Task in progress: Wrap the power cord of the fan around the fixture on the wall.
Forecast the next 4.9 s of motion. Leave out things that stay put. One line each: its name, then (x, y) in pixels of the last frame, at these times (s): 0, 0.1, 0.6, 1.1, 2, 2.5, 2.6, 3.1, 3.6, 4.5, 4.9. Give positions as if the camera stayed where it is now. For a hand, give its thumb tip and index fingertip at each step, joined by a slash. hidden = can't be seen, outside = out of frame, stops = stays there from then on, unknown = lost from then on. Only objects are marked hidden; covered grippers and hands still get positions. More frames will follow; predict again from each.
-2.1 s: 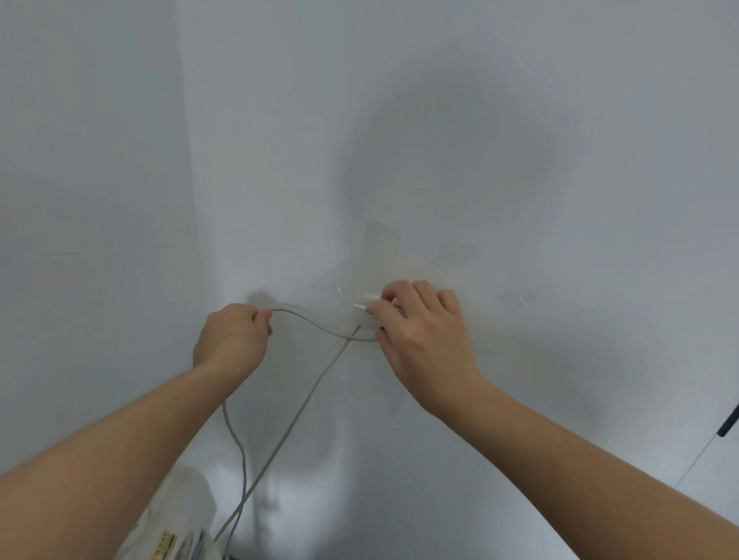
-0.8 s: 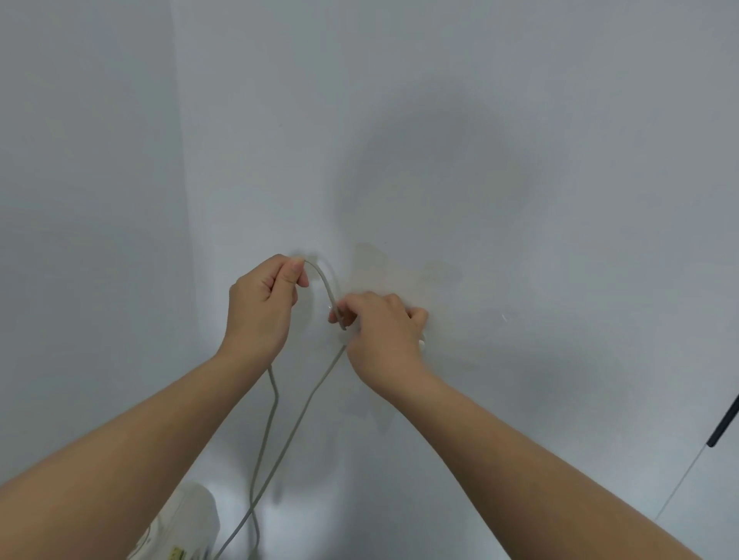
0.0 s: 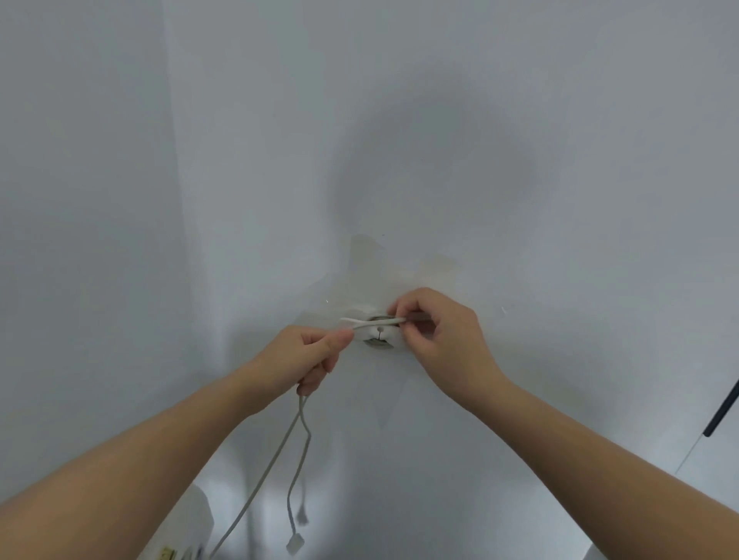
white power cord with plug: (369, 324) (369, 328) (382, 354) (398, 389) (358, 352) (353, 347) (352, 347) (345, 342) (336, 336) (334, 324) (331, 309)
left hand: (352, 331)/(327, 364) (348, 332)/(320, 355) (366, 359)/(347, 386) (377, 394)/(347, 422) (323, 339)/(288, 366) (308, 337)/(321, 350) (311, 336)/(322, 349) (325, 326)/(314, 351) (321, 324)/(322, 343) (317, 313)/(316, 332) (298, 314)/(307, 335)
right hand: (411, 327)/(398, 323) (410, 333)/(401, 329) (418, 342)/(416, 345) (432, 347)/(429, 348) (400, 351)/(413, 349) (395, 351)/(411, 349) (396, 352)/(411, 348) (397, 353)/(406, 341) (384, 331)/(386, 312) (358, 318)/(348, 316) (344, 302)/(354, 317)

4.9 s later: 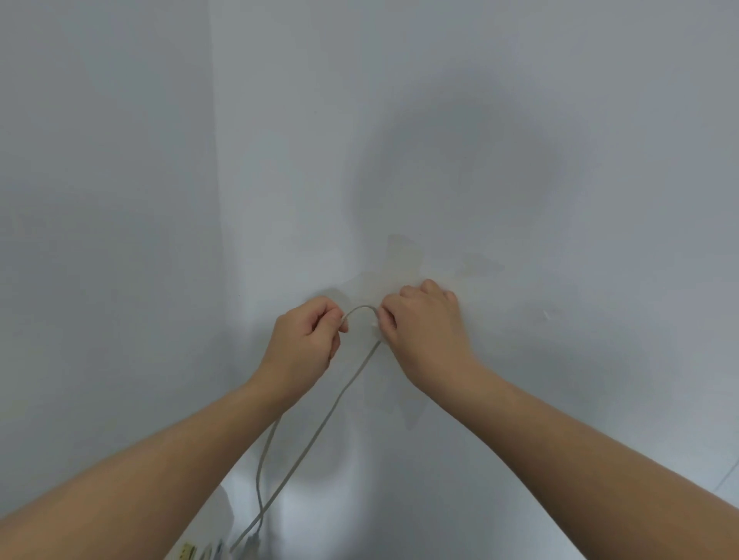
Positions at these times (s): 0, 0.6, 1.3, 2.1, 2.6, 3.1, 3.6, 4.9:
white power cord with plug: (365, 307) (373, 314) (386, 343) (407, 367) (414, 377) (439, 394) (407, 375) (370, 333)
left hand: (332, 311)/(341, 333) (349, 316)/(346, 343) (354, 344)/(343, 363) (379, 369)/(371, 374) (382, 374)/(373, 386) (405, 396)/(415, 397) (376, 381)/(355, 388) (340, 313)/(309, 343)
right hand: (379, 301)/(388, 316) (401, 299)/(394, 289) (439, 313)/(425, 322) (481, 332)/(446, 331) (487, 333)/(456, 329) (485, 346)/(454, 330) (457, 349)/(436, 324) (406, 326)/(422, 315)

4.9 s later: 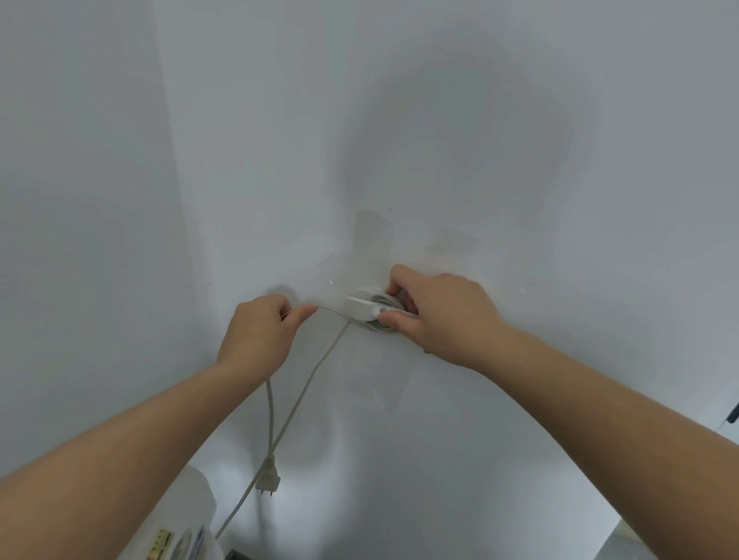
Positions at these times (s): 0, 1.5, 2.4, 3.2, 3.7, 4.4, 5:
white power cord with plug: (344, 318) (346, 299) (344, 280) (364, 285) (379, 333) (405, 376) (395, 362)
left hand: (312, 298)/(280, 331) (315, 264)/(337, 256) (310, 263)/(313, 256) (324, 312)/(301, 343) (342, 333)/(321, 353) (372, 383)/(357, 389) (358, 369)/(342, 377)
right hand: (377, 308)/(394, 296) (378, 313)/(393, 298) (344, 281)/(394, 288) (401, 266)/(393, 266) (429, 307)/(421, 308) (441, 321)/(433, 323) (414, 326)/(421, 310)

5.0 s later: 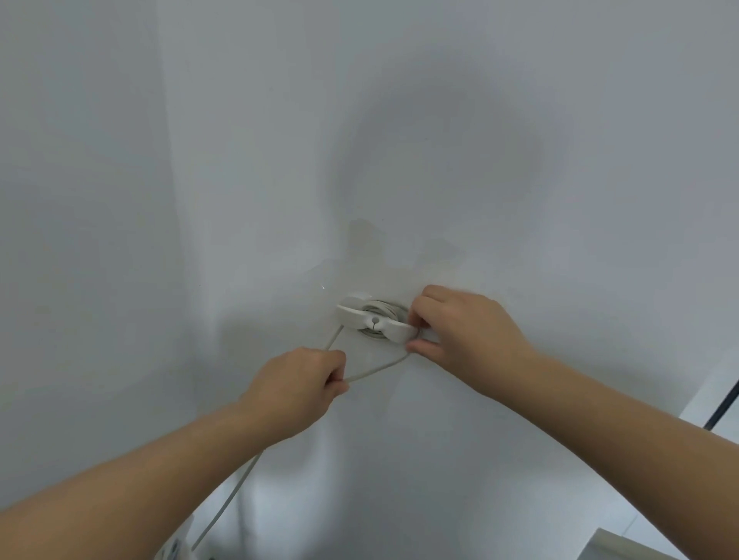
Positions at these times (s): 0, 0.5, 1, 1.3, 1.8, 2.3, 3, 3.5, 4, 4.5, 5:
white power cord with plug: (383, 368) (375, 378) (377, 381) (376, 381) (362, 367) (346, 338) (336, 325) (329, 304) (342, 293) (337, 272) (366, 296)
left hand: (347, 374)/(331, 382) (351, 385)/(335, 389) (350, 390)/(335, 393) (349, 390)/(334, 392) (328, 368)/(289, 384) (307, 323)/(275, 351) (286, 302)/(269, 329) (267, 295)/(280, 307) (292, 263)/(307, 274) (303, 261)/(322, 268) (334, 301)/(336, 306)
right hand: (403, 333)/(411, 317) (395, 341)/(414, 329) (416, 353)/(419, 338) (417, 355)/(419, 340) (397, 339)/(404, 311) (385, 321)/(368, 301) (382, 319)/(361, 300) (377, 317)/(361, 303) (380, 310)/(371, 302) (339, 266)/(383, 295) (394, 281)/(384, 288)

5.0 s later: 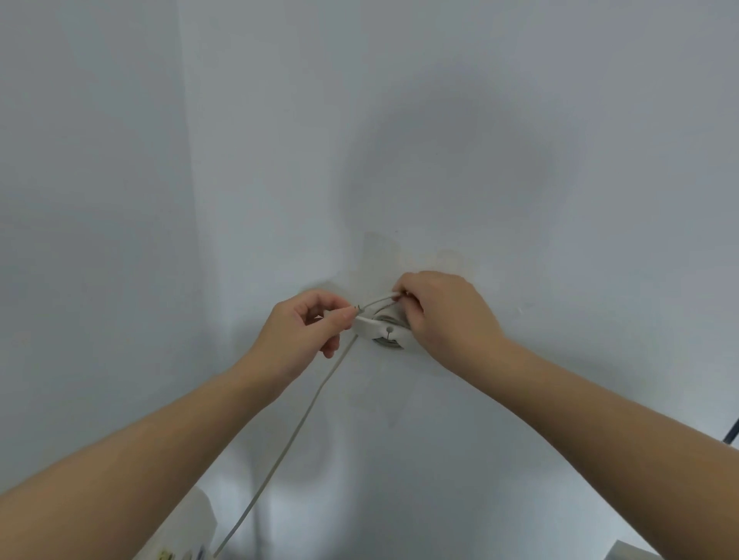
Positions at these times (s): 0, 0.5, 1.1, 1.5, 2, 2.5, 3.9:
white power cord with plug: (380, 306) (398, 315) (402, 319) (393, 319) stops
left hand: (349, 312)/(351, 317) (384, 359)/(374, 347) (417, 396)/(404, 391) (370, 372)/(362, 364) (358, 356)/(349, 348) (377, 356)/(348, 360) (365, 325)/(361, 320)
right hand: (407, 292)/(397, 298) (435, 333)/(435, 333) (445, 360)/(426, 342) (421, 349)/(428, 352) (423, 349)/(429, 353) (417, 342)/(434, 348) (412, 353)/(410, 359)

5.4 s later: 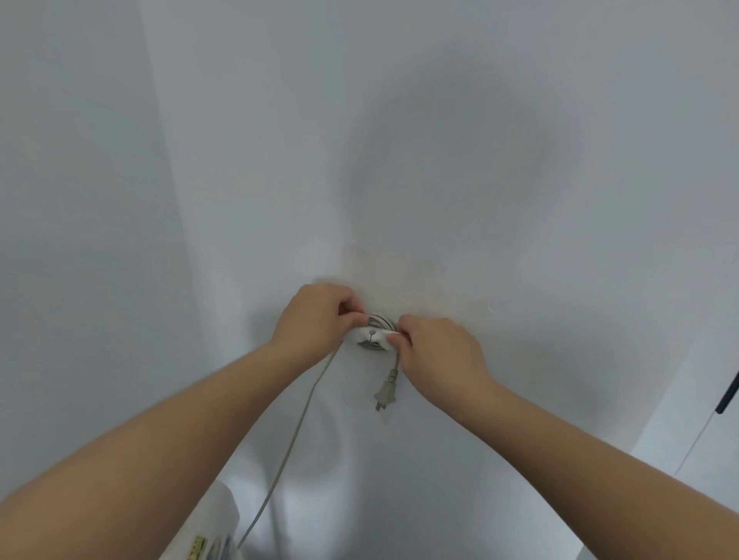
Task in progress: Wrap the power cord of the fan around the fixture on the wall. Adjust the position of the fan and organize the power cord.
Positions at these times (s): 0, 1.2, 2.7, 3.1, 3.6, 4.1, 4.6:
white electric fan: (206, 539) (206, 539) (206, 539) outside outside outside outside
left hand: (367, 316)/(362, 318) (364, 317)/(359, 318) (231, 488)/(181, 439) (224, 508)/(171, 466) (233, 521)/(165, 485) (240, 517)/(167, 505) (245, 502)/(180, 500)
right hand: (390, 328)/(406, 343) (397, 337)/(406, 339) (370, 416)/(391, 429) (302, 477)/(323, 491) (318, 475)/(338, 492) (306, 493)/(327, 511) (305, 502)/(322, 526)

